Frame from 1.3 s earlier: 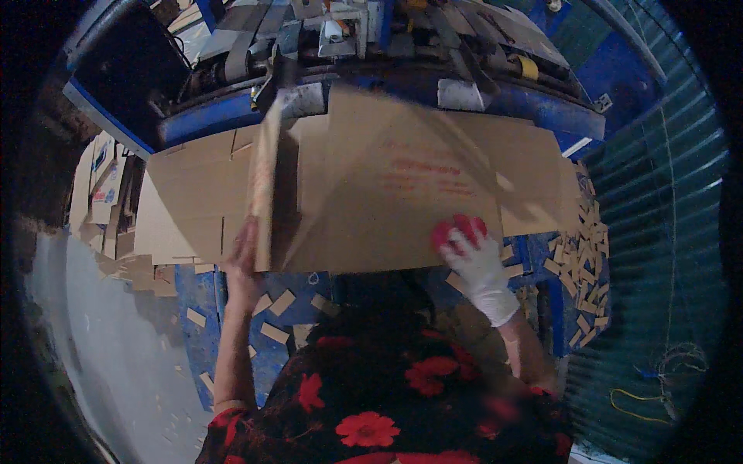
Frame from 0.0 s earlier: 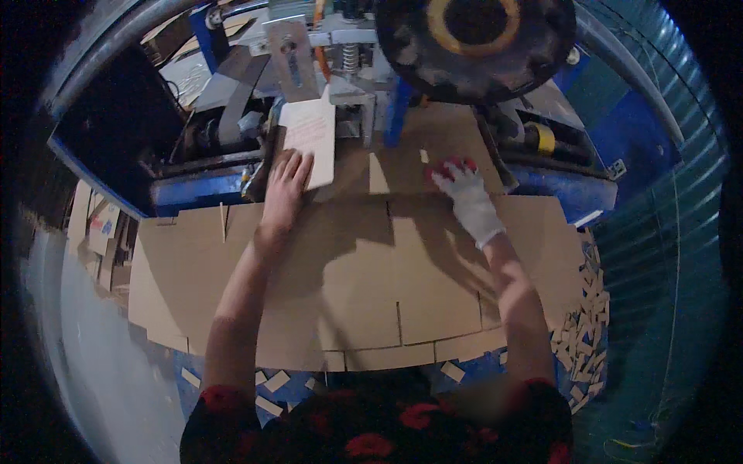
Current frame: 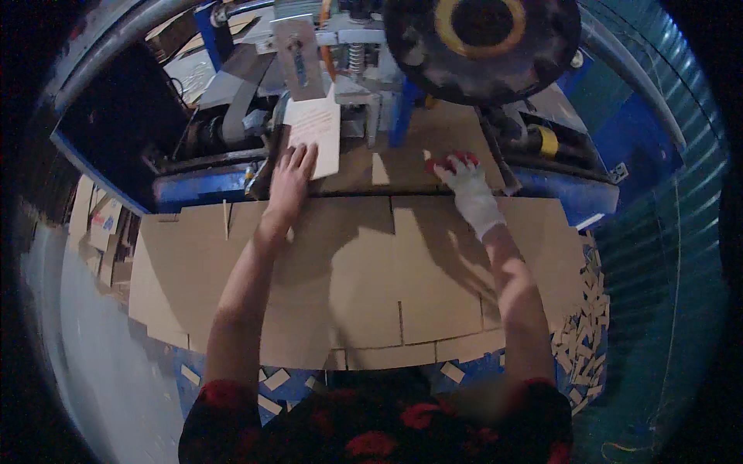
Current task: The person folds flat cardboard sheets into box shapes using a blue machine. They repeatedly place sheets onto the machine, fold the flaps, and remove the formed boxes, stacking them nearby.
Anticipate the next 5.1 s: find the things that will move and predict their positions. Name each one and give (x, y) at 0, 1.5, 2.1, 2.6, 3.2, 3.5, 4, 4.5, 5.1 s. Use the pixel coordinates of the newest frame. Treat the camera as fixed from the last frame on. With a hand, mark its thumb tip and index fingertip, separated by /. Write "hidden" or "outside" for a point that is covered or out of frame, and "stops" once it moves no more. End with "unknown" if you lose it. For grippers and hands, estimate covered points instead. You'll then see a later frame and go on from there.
brown cardboard box blank with red print: (362, 275) (392, 310) (352, 299) (389, 252) (377, 187) (374, 144) hidden hidden hidden
brown cardboard box blank with red print: hidden (336, 309) (336, 309) (336, 309) (336, 309) (336, 309) (289, 294) (348, 314) (370, 286)
left hand: (307, 171)/(313, 142) (196, 315)/(182, 300) (212, 328)/(195, 318) (280, 304)/(288, 277) (291, 233)/(300, 208) (301, 173)/(304, 143) (182, 288)/(159, 282) (179, 330)/(166, 329) (276, 341)/(281, 316)
right hand: (449, 183)/(438, 166) (560, 362)/(563, 352) (457, 377)/(453, 349) (462, 313)/(451, 295) (455, 236)/(439, 222) (452, 175)/(436, 159) (496, 293)/(514, 260) (563, 347)/(563, 338) (451, 364)/(439, 344)

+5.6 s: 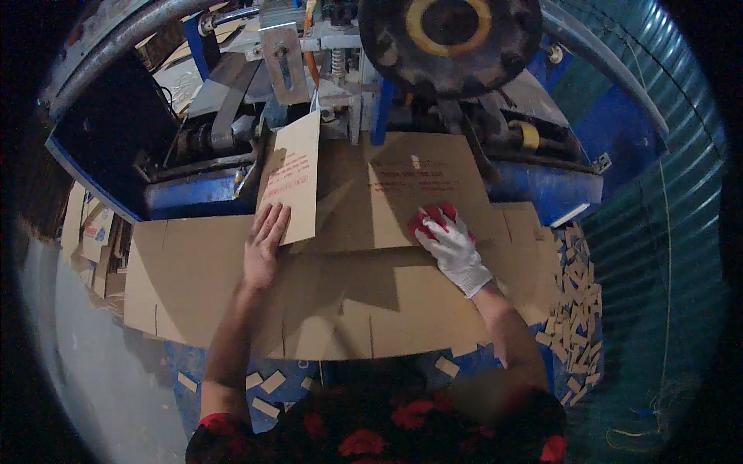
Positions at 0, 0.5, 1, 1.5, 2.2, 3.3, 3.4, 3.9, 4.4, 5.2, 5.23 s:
brown cardboard box blank with red print: (342, 296) (342, 296) (368, 309) (355, 303) (364, 296) (361, 318) (362, 319) (361, 307) (357, 308) (362, 321) (364, 321)
left hand: (278, 239)/(285, 209) (287, 196)/(295, 165) (167, 316)/(143, 312) (172, 311)/(156, 303) (174, 313)/(166, 305) (238, 366)/(228, 351) (252, 371)/(242, 352) (269, 359)/(273, 339) (282, 361)/(291, 339) (279, 361)/(275, 336) (279, 360)/(277, 336)
right hand: (432, 246)/(418, 232) (431, 171)/(431, 144) (535, 337)/(568, 334) (513, 355)/(519, 341) (523, 276)/(552, 269) (541, 360)/(521, 339) (528, 344)/(513, 329) (471, 352)/(458, 336) (467, 355)/(458, 339) (477, 362)/(476, 347) (476, 363)/(475, 348)

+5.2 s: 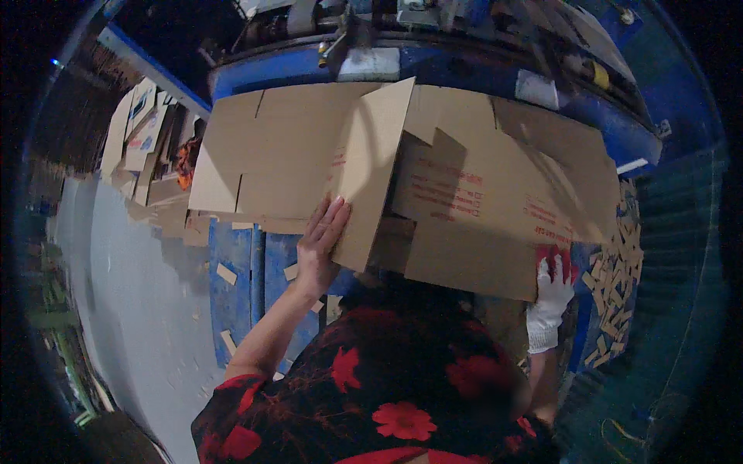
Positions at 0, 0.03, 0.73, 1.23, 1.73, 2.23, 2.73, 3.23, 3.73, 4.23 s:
brown cardboard box blank with red print: (435, 209) (438, 209) (521, 302) (433, 419) hidden hidden hidden hidden hidden hidden
brown cardboard box blank with red print: (284, 151) (284, 151) (284, 151) (284, 151) (498, 156) (505, 60) (510, 51) (501, 61) (489, 147) (440, 160)
left hand: (343, 240)/(347, 207) (343, 239)/(349, 207) (476, 260)/(512, 242) (485, 220)/(515, 204) (490, 171)/(515, 154) (522, 48)/(534, 47) (520, 50)/(523, 47) (516, 48)/(520, 44) (473, 228)/(500, 207) (227, 212)/(232, 206)
right hand: (539, 278)/(543, 259) (539, 278)/(543, 260) (486, 379)/(504, 375) (419, 391)/(432, 399) (530, 224)/(554, 224) (525, 197)/(549, 192) (580, 140)/(574, 133) (546, 179)/(559, 186) (564, 216)/(572, 213) (592, 242)/(604, 234)

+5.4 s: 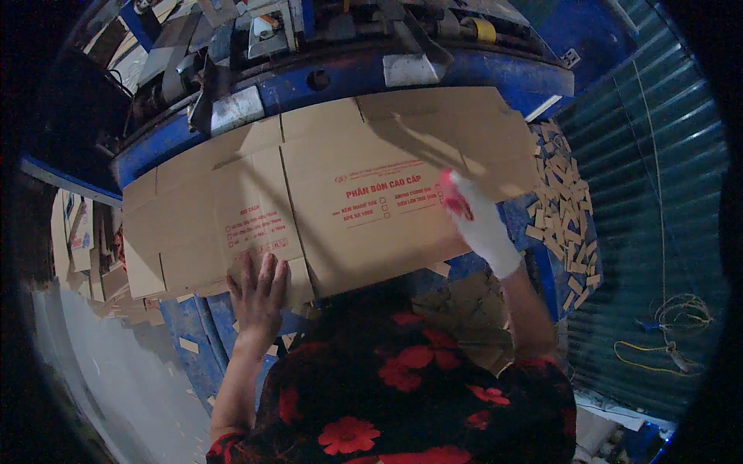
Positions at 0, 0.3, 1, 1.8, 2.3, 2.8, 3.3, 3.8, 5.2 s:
brown cardboard box blank with red print: (337, 209) (342, 207) (335, 208) (326, 209) (317, 147) (317, 84) hidden hidden hidden
brown cardboard box blank with red print: (174, 226) (174, 226) (174, 226) (174, 226) (174, 226) (174, 226) (174, 226) (350, 192) (325, 209)
left hand: (273, 293)/(280, 266) (281, 295)/(286, 268) (283, 280)/(273, 254) (274, 278)/(265, 252) (238, 221)/(238, 187) (247, 143)/(246, 115) (178, 219)/(166, 204) (149, 281)/(145, 281) (274, 282)/(283, 252)
right hand: (445, 216)/(445, 185) (460, 184)/(464, 164) (468, 181)/(476, 161) (443, 217)/(448, 180) (432, 201)/(415, 184) (414, 125)/(390, 109) (435, 133)/(447, 99) (509, 224)/(526, 218) (427, 251)/(406, 228)

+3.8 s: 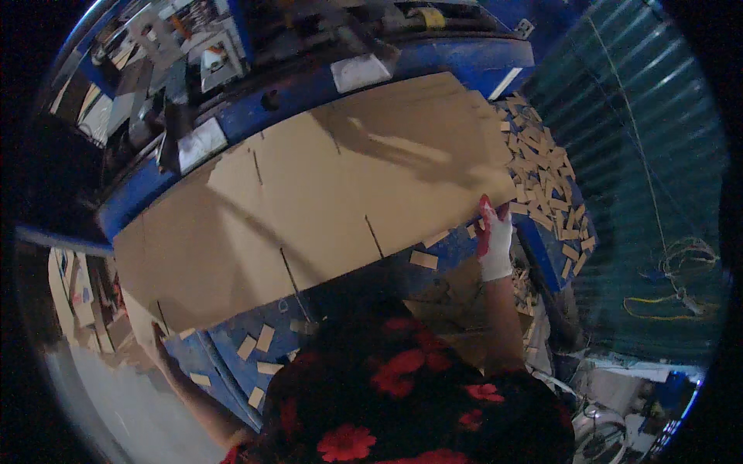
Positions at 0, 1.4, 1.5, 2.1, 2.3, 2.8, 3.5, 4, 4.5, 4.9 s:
brown cardboard box blank with red print: (319, 203) (293, 223) (293, 222) (276, 120) (265, 80) hidden hidden hidden hidden hidden
brown cardboard box blank with red print: hidden (168, 283) (168, 283) (168, 283) (168, 283) (301, 198) (331, 204) (275, 213) (275, 207) (279, 195)
left hand: (150, 322)/(147, 323) (263, 302)/(264, 271) (264, 303)/(266, 273) (214, 199)/(212, 171) (199, 149)/(199, 120) (158, 302)/(138, 301) (139, 325)/(116, 329) (211, 302)/(197, 279) (221, 283)/(216, 257) (211, 276)/(202, 251)
right hand: (482, 204)/(500, 194) (402, 246)/(376, 228) (403, 246)/(377, 229) (348, 143)/(325, 131) (331, 85)/(307, 72) (412, 167)/(430, 126) (530, 193)/(578, 188) (372, 246)/(347, 237) (377, 223)/(359, 217) (357, 212)/(351, 199)

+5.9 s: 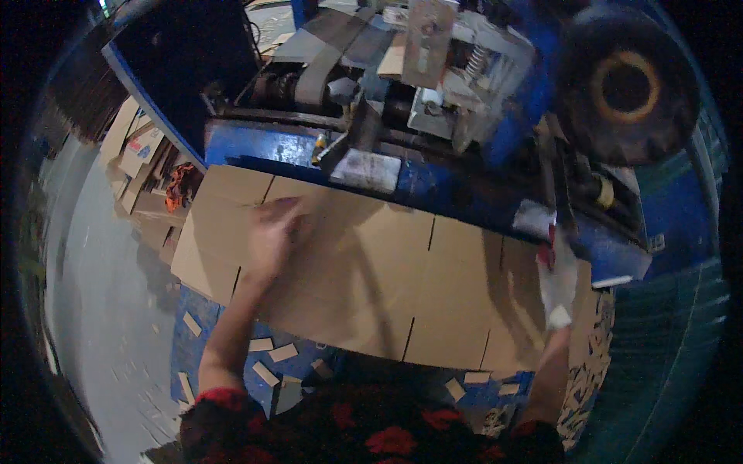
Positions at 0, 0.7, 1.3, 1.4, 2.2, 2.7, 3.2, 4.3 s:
brown cardboard box blank with red print: (383, 278) (397, 263) (396, 264) (388, 276) (400, 280) (409, 280) (416, 232) hidden
small cardboard scrap: hidden hidden (452, 233) (452, 233) (452, 233) (452, 233) hidden (420, 242)
left hand: (298, 227)/(298, 205) (194, 254)/(173, 250) (183, 263)/(190, 248) (176, 266)/(184, 252) (310, 329)/(341, 311) (311, 333)/(344, 314) (309, 311)/(318, 289) (240, 258)/(234, 242)
right hand: (538, 256)/(553, 230) (545, 362)/(563, 355) (549, 369)/(552, 360) (547, 374)/(555, 362) (476, 367)/(467, 350) (470, 352)/(469, 338) (475, 340)/(475, 337) (437, 239)/(425, 217)

